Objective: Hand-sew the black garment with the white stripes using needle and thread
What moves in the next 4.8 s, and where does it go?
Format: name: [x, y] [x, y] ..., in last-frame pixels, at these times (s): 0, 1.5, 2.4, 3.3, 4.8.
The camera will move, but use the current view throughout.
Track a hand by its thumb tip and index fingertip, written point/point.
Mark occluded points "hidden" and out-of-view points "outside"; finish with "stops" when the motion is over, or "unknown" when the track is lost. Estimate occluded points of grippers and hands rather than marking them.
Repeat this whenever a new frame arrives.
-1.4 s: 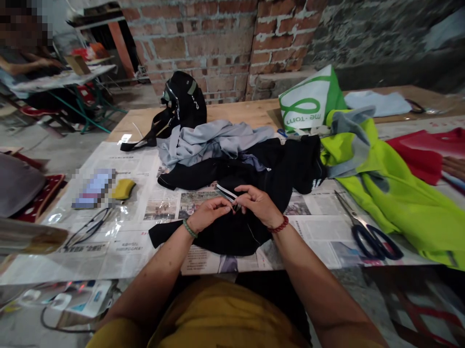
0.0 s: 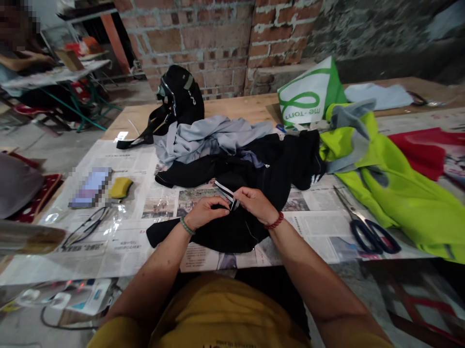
sewing needle with pale thread: [233, 197] [234, 198] [235, 198] [237, 195] [241, 181]
left hand: [230, 211]/[230, 210] [233, 212]/[233, 210] [235, 207]/[237, 207] [232, 206]/[235, 205] [227, 202]/[227, 203]
right hand: [233, 193]/[235, 201] [233, 194]/[237, 204] [233, 193]/[239, 202] [235, 188]/[238, 198] [245, 182]/[243, 176]

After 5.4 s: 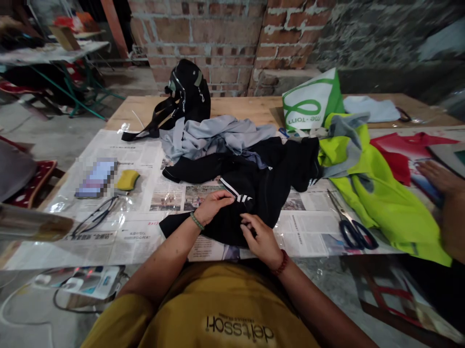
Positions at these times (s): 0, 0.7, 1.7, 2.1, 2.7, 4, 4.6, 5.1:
sewing needle with pale thread: [240, 216] [243, 213] [239, 214] [239, 213] [227, 211] [233, 202] [232, 200] [228, 201]
right hand: [244, 226]/[238, 217] [246, 221]/[241, 213] [243, 221]/[237, 215] [241, 220]/[238, 211] [229, 218]/[225, 210] [236, 205]/[232, 203] [236, 203]/[234, 201] [232, 204]/[228, 200]

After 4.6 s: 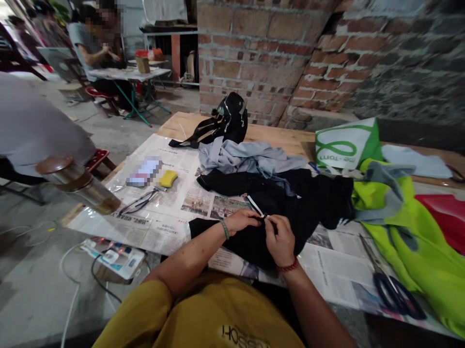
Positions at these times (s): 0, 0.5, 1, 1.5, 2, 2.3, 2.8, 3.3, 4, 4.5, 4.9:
sewing needle with pale thread: [264, 217] [261, 217] [261, 217] [266, 215] [264, 215] [262, 214] [264, 212] [272, 206] [315, 198] [369, 203] [396, 203]
right hand: [268, 222]/[267, 219] [264, 221]/[261, 216] [266, 222]/[261, 217] [269, 215]/[265, 213] [267, 216]/[264, 214] [266, 215]/[263, 214] [266, 213]/[263, 213] [277, 205]/[273, 205] [325, 197]/[319, 197] [379, 203]/[372, 202] [409, 204]/[402, 200]

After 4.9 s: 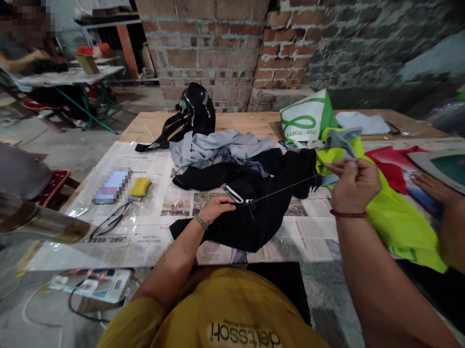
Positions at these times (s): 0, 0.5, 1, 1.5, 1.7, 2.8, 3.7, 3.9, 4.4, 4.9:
black garment with white stripes: [255, 196] [255, 196] [254, 195] [254, 195] [254, 195] [253, 194] stops
sewing needle with pale thread: [343, 164] [360, 157] [372, 153] [367, 154] [292, 183] [239, 216] [238, 213] stops
right hand: [351, 163]/[347, 161] [368, 156]/[363, 154] [380, 152]/[374, 151] [372, 153]/[366, 150] [296, 182]/[290, 179] [242, 219]/[237, 217] [240, 216]/[237, 214] stops

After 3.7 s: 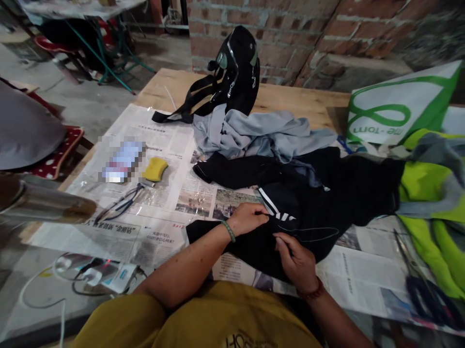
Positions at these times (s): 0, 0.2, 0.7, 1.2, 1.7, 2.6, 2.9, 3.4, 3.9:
black garment with white stripes: [296, 208] [296, 206] [302, 212] [305, 213] [308, 213] [303, 212] [303, 212] [301, 210] [299, 209]
sewing needle with pale thread: [275, 235] [275, 234] [275, 237] [275, 231] [278, 227] [282, 233] [282, 233] [285, 233] [284, 230]
left hand: [266, 218]/[269, 218] [266, 217]/[269, 218] [275, 225]/[276, 223] [275, 222]/[275, 221] [278, 224]/[278, 223] [282, 230]/[286, 232] [281, 230]/[287, 234] [283, 235]/[285, 238] [280, 232]/[284, 233]

